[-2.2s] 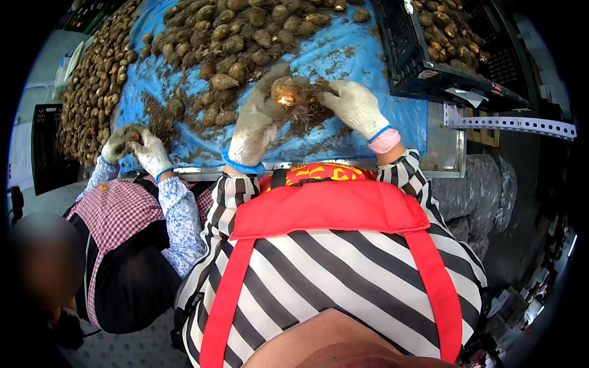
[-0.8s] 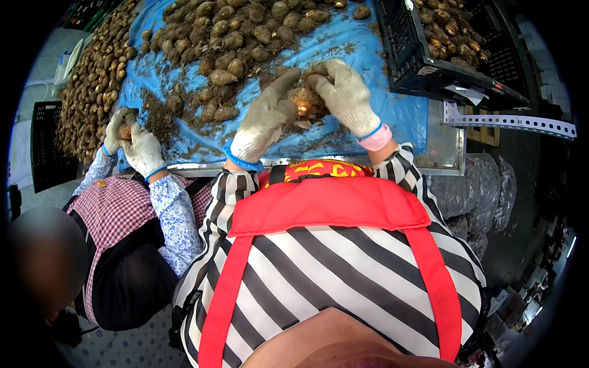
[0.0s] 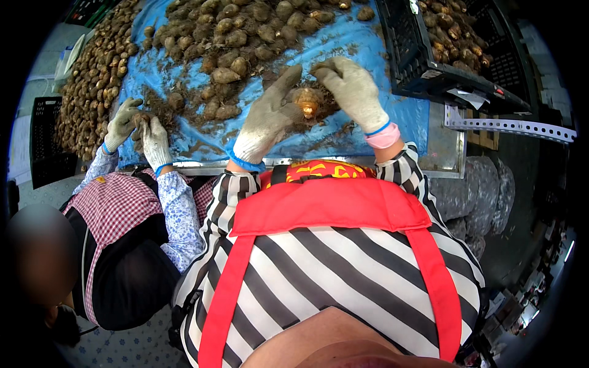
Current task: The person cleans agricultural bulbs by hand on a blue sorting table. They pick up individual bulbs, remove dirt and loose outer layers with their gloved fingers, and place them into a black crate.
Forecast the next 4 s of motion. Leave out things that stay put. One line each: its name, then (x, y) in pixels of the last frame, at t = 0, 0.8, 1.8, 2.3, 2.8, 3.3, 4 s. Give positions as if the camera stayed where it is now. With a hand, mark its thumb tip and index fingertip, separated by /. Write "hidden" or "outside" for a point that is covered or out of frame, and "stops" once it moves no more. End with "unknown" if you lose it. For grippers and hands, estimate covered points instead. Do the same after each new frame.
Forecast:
brown taro bulb with orange tip: (307, 101) (287, 89) (303, 99) (303, 102) (303, 108) (304, 114) (313, 120)
left hand: (300, 111)/(293, 71) (284, 93)/(283, 67) (290, 115)/(304, 76) (294, 113)/(314, 87) (278, 99)/(319, 94) (283, 112)/(314, 100) (320, 136)/(310, 91)
right hand: (322, 78)/(319, 70) (317, 96)/(320, 85) (328, 89)/(327, 79) (329, 88)/(334, 78) (330, 105)/(333, 92) (336, 113)/(335, 89) (326, 113)/(322, 98)

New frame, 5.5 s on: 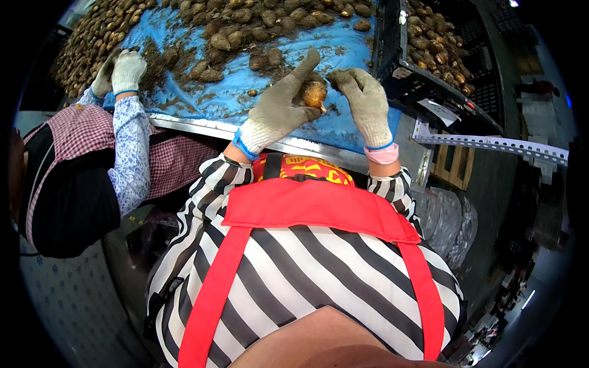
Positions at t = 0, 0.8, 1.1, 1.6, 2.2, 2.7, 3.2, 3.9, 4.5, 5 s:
brown taro bulb with orange tip: (314, 93) (312, 96) (307, 96) (320, 108) (305, 88) (295, 79) (299, 82) (297, 81) (293, 74) (304, 81)
left hand: (317, 112)/(312, 50) (307, 111)/(310, 98) (320, 110)/(315, 100) (324, 120)/(319, 96) (320, 108)/(302, 78) (306, 92)/(287, 69) (307, 92)/(293, 72) (312, 92)/(291, 75) (295, 81)/(296, 75) (285, 78)/(313, 77)
right hand: (335, 83)/(331, 74) (328, 95)/(304, 81) (321, 94)/(304, 81) (322, 101)/(317, 85) (324, 87)/(319, 76) (323, 84)/(318, 67) (312, 81)/(316, 68) (308, 74)/(309, 64) (310, 86)/(312, 73) (323, 69)/(320, 62)

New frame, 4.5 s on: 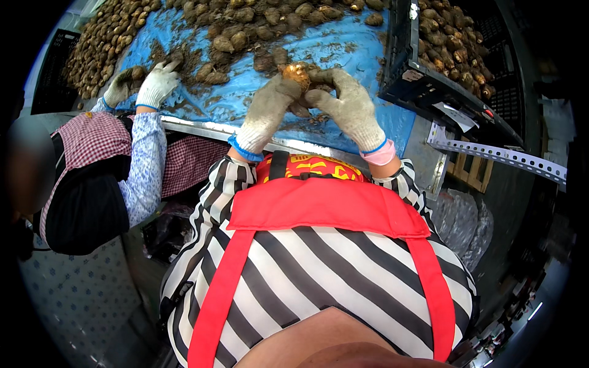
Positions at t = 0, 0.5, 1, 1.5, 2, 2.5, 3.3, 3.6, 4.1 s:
brown taro bulb with orange tip: (295, 76) (306, 86) (301, 81) (300, 79) (305, 82) (299, 81) (88, 14) hidden hidden
left hand: (297, 85)/(300, 76) (284, 84)/(316, 80) (289, 76)/(308, 68) (278, 81)/(298, 71) (281, 85)/(306, 74) (278, 88)/(303, 78) (141, 35)/(153, 25) (177, 12)/(185, 6) (252, 111)/(238, 92)
right hand: (312, 91)/(316, 75) (326, 71)/(324, 63) (315, 85)/(319, 68) (312, 89)/(316, 69) (325, 70)/(320, 66) (331, 77)/(332, 79) (348, 103)/(350, 91) stops

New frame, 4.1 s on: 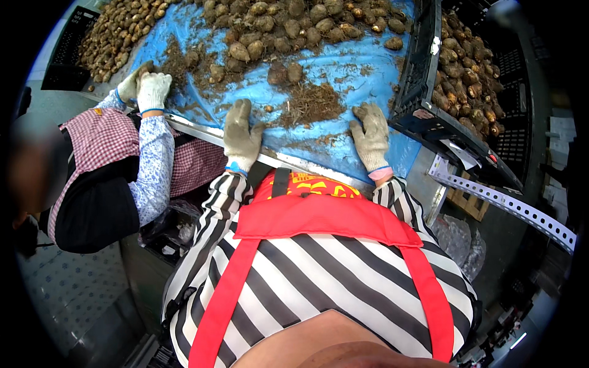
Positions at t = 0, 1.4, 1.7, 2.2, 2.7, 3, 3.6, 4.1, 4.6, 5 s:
hairy brown taro bulb: (294, 73) (302, 77) (301, 87) (309, 102) (310, 111) (313, 116) (318, 117) (321, 117) (315, 116) (315, 113)
left hand: (260, 123)/(248, 102) (264, 120)/(256, 99) (289, 99)/(306, 84) (304, 113)/(307, 92) (304, 123)/(305, 98) (309, 123)/(301, 100) (315, 125)/(310, 99) (317, 126)/(315, 97) (316, 122)/(310, 93) (316, 120)/(306, 89)
right hand: (354, 123)/(356, 112) (304, 88)/(314, 65) (303, 102)/(308, 68) (315, 91)/(310, 85) (327, 99)/(316, 88) (322, 109)/(317, 100) (330, 114)/(323, 103) (334, 104)/(329, 95) (327, 108)/(328, 99) (327, 117)/(323, 105)

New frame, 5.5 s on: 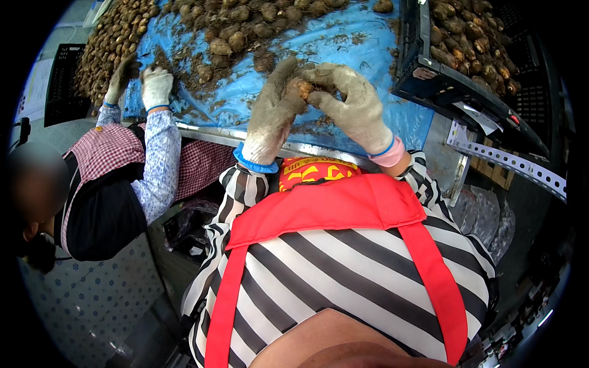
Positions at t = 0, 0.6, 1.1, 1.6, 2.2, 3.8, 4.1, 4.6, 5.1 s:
hairy brown taro bulb: (300, 90) (298, 88) (296, 85) (294, 83) (293, 84) (307, 97) (303, 97) (302, 102) (306, 106)
left hand: (303, 93)/(295, 66) (305, 92)/(292, 65) (300, 89)/(289, 61) (282, 90)/(293, 63) (299, 95)/(288, 59) (305, 103)/(302, 66) (309, 111)/(295, 63) (311, 112)/(294, 66) (314, 111)/(295, 65)
right hand: (315, 93)/(313, 81) (309, 89)/(306, 73) (312, 86)/(311, 73) (314, 87)/(313, 78) (310, 86)/(309, 77) (320, 73)/(321, 58) (317, 90)/(312, 75) (314, 94)/(305, 80) (314, 92)/(307, 81)

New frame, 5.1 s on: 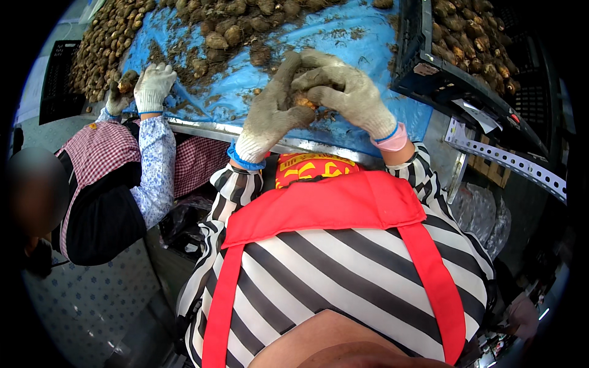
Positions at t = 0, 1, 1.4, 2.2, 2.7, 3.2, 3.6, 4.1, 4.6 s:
hairy brown taro bulb: (305, 101) (296, 89) (292, 86) (296, 88) (292, 84) (292, 84) (294, 84) stops
left hand: (313, 107)/(293, 60) (303, 101)/(292, 57) (297, 88)/(299, 61) (300, 94)/(295, 66) (299, 94)/(290, 61) (294, 94)/(286, 61) (303, 97)/(286, 61) (304, 103)/(294, 65) (306, 105)/(291, 62)
right hand: (314, 88)/(306, 76) (310, 87)/(301, 71) (306, 90)/(299, 72) (317, 72)/(316, 60) (321, 71)/(315, 58) (316, 76)/(317, 64) (314, 77)/(310, 65) (318, 70)/(317, 60) (315, 65)/(315, 55)

